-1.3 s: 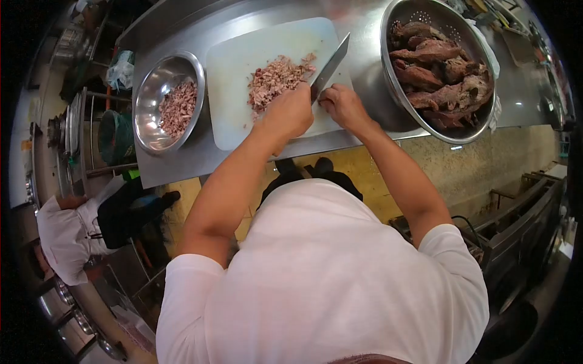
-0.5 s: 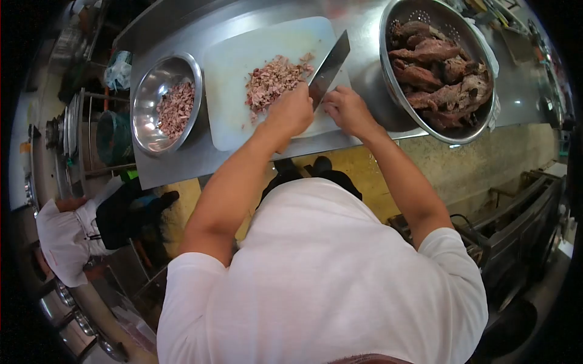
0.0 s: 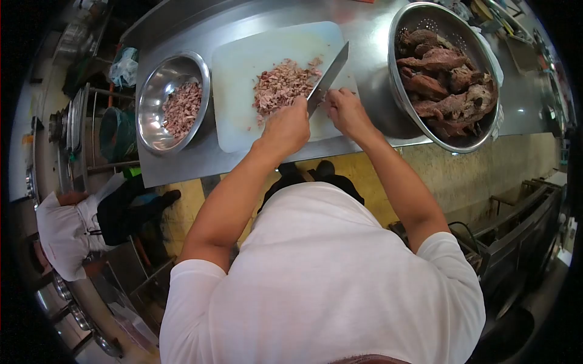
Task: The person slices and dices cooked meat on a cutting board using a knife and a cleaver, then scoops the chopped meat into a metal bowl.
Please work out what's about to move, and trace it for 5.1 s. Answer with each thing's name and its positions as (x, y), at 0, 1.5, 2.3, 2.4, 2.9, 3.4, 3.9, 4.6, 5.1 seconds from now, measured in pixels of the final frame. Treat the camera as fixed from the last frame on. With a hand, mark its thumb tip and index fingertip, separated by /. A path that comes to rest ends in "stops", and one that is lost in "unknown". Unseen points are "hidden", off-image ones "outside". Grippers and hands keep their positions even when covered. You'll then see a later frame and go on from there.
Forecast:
steel cleaver with wooden handle: (326, 80) (339, 71) (336, 74) (336, 72) (266, 83) (268, 103) (187, 110) (207, 93) (253, 90)
pile of diced meat: (282, 86) (282, 86) (282, 86) (282, 86) (282, 86) (277, 82) (196, 85) (184, 105) (184, 105)
left hand: (301, 116)/(298, 112) (317, 104)/(309, 101) (319, 108)/(310, 105) (318, 100)/(309, 98) (250, 125)/(243, 124) (276, 131)/(273, 133) (203, 136)/(202, 139) (213, 135)/(209, 130) (242, 128)/(240, 127)
right hand: (327, 105)/(328, 101) (331, 103)/(331, 101) (334, 106)/(333, 103) (334, 106)/(334, 104) (302, 122)/(322, 66) (262, 105)/(268, 74) (179, 106)/(179, 83) (300, 81)/(321, 56) (293, 61)/(310, 36)

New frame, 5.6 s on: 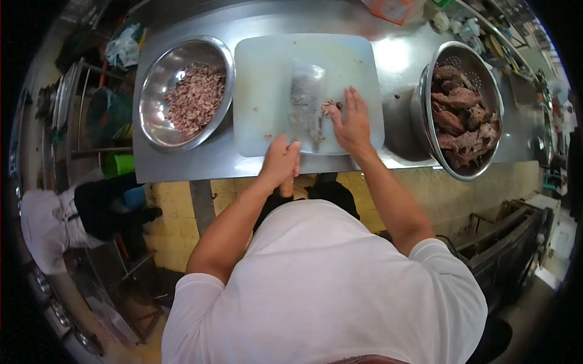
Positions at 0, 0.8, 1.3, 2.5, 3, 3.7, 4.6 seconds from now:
steel cleaver with wooden handle: (305, 107) (167, 101) (284, 94) (269, 107) (264, 96) (304, 125) (322, 125)
long piece of cooked meat: (457, 98) (457, 98) (455, 94) (330, 108) (332, 105) (301, 88) (306, 90)
left hand: (299, 143)/(298, 144) (178, 137)/(176, 137) (274, 123)/(270, 126) (260, 137)/(259, 138) (256, 134)/(252, 139) (273, 157)/(268, 161) (286, 152)/(278, 151)
right hand: (335, 108)/(344, 93) (371, 38)/(377, 24) (459, 98)/(453, 82) (355, 102)/(354, 88) (304, 134)/(307, 124) (342, 120)/(347, 113) (384, 118)/(388, 117)

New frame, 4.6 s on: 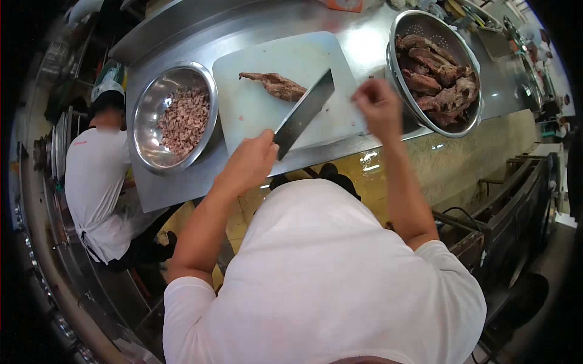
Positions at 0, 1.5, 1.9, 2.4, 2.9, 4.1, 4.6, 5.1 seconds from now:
steel cleaver with wooden handle: (302, 115) (295, 93) (302, 84) (305, 81) (306, 84) (311, 86) (320, 78) (316, 82)
long piece of cooked meat: (281, 86) (312, 93) (309, 94) (307, 97) (309, 95) (317, 94) stops
left hand: (275, 146)/(267, 147) (265, 127)/(256, 126) (279, 116)/(270, 115) (278, 116)/(271, 113) (280, 119)/(278, 111) (288, 120)/(282, 115) (296, 112)/(291, 108) (290, 118)/(282, 116)
right hand: (357, 94)/(361, 92) (321, 95)/(316, 81) (320, 93)/(316, 79) (321, 93)/(317, 81) (320, 95)/(318, 83) (327, 89)/(326, 77) (329, 91)/(328, 80) (332, 87)/(330, 78)

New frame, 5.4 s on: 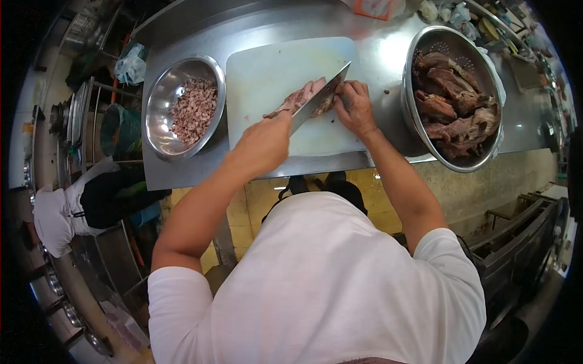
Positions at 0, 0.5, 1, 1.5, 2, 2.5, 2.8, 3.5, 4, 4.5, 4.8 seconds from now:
steel cleaver with wooden handle: (318, 99) (324, 98) (322, 100) (317, 103) (317, 105) (284, 108) (283, 109) (294, 110) (318, 115) (325, 109) (335, 93)
long piece of cooked meat: (325, 105) (327, 104) (330, 103) (331, 104) (330, 103) (339, 106) (327, 109) (322, 114) (322, 116) (322, 113) (326, 112)
bunch of pink meat slices: (300, 97) (300, 97) (300, 97) (300, 97) (300, 97) (277, 96) (284, 97) stops
left hand: (284, 133)/(278, 126) (292, 133)/(289, 128) (293, 134)/(285, 130) (291, 131)/(288, 124) (296, 135)/(288, 133) (269, 137)/(263, 137) (270, 138)/(263, 135) (275, 146)/(269, 141) (285, 160)/(284, 154) (291, 155)/(291, 149) (303, 135)/(302, 127)
right hand: (338, 99)/(338, 90) (338, 98)/(339, 90) (342, 97)/(342, 88) (344, 95)/(344, 88) (342, 96)/(339, 86) (342, 101)/(344, 101) (330, 113)/(339, 114) (321, 124)/(321, 120) (327, 123)/(326, 115) (330, 119)/(330, 112) (333, 119)/(331, 111)

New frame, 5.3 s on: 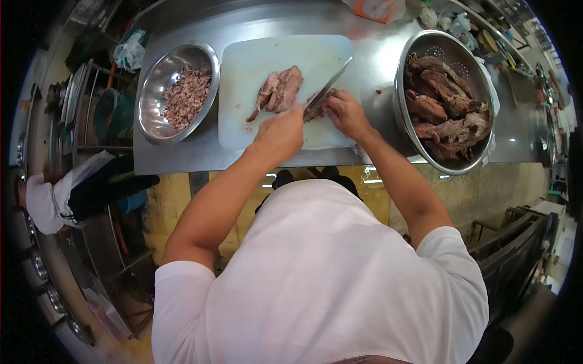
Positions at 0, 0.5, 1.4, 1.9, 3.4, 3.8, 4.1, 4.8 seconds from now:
steel cleaver with wooden handle: (326, 88) (299, 79) (294, 111) (296, 104) (332, 96) (254, 95) (256, 97) (249, 80)
long piece of cooked meat: (317, 106) (311, 108) (312, 73) (317, 111) (323, 99) (304, 106) (290, 104) (304, 109)
left hand: (292, 126)/(292, 117) (275, 112)/(269, 110) (270, 136)/(267, 134) (273, 131)/(267, 130) (296, 123)/(293, 118) (236, 123)/(229, 121) (241, 129)/(235, 127) (237, 117)/(229, 115)
right hand: (326, 109)/(325, 105) (328, 105)/(325, 103) (332, 77)/(329, 65) (331, 103)/(329, 92) (334, 116)/(336, 107) (320, 121)/(310, 93) (297, 125)/(287, 99) (258, 152)/(256, 149)

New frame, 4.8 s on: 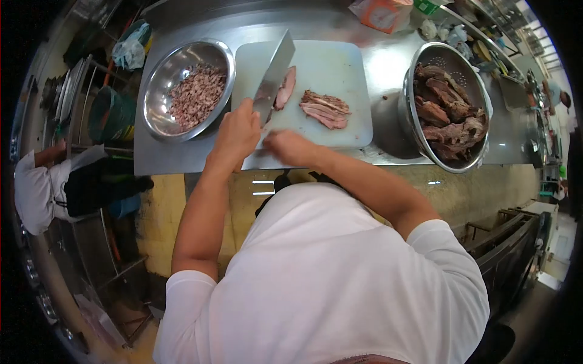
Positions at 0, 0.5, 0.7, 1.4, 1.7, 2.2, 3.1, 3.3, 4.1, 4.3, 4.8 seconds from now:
steel cleaver with wooden handle: (273, 78) (303, 90) (310, 91) (317, 88) (322, 84) (325, 83) (321, 81) (322, 95) (334, 82) (326, 93) (329, 84)
long piece of cooked meat: (325, 109) (312, 102) (314, 103) (317, 102) (320, 102) (318, 104) (320, 104) (322, 108) (324, 106) stops
left hand: (259, 114)/(250, 112) (281, 137)/(275, 134) (288, 139)/(286, 132) (291, 128)/(288, 116) (297, 124)/(295, 112) (291, 127)/(293, 114) (291, 121)/(289, 111) (287, 143)/(288, 132) (301, 124)/(300, 118) (293, 141)/(292, 133) (299, 117)/(299, 107)
right hand: (272, 152)/(270, 149) (312, 100)/(311, 94) (311, 102)/(311, 96) (314, 101)/(317, 96) (316, 103)/(319, 97) (315, 101)/(319, 95) (320, 101)/(322, 95) (320, 107)/(324, 99) (323, 105)/(327, 98) (324, 106)/(327, 100) (327, 107)/(331, 98)

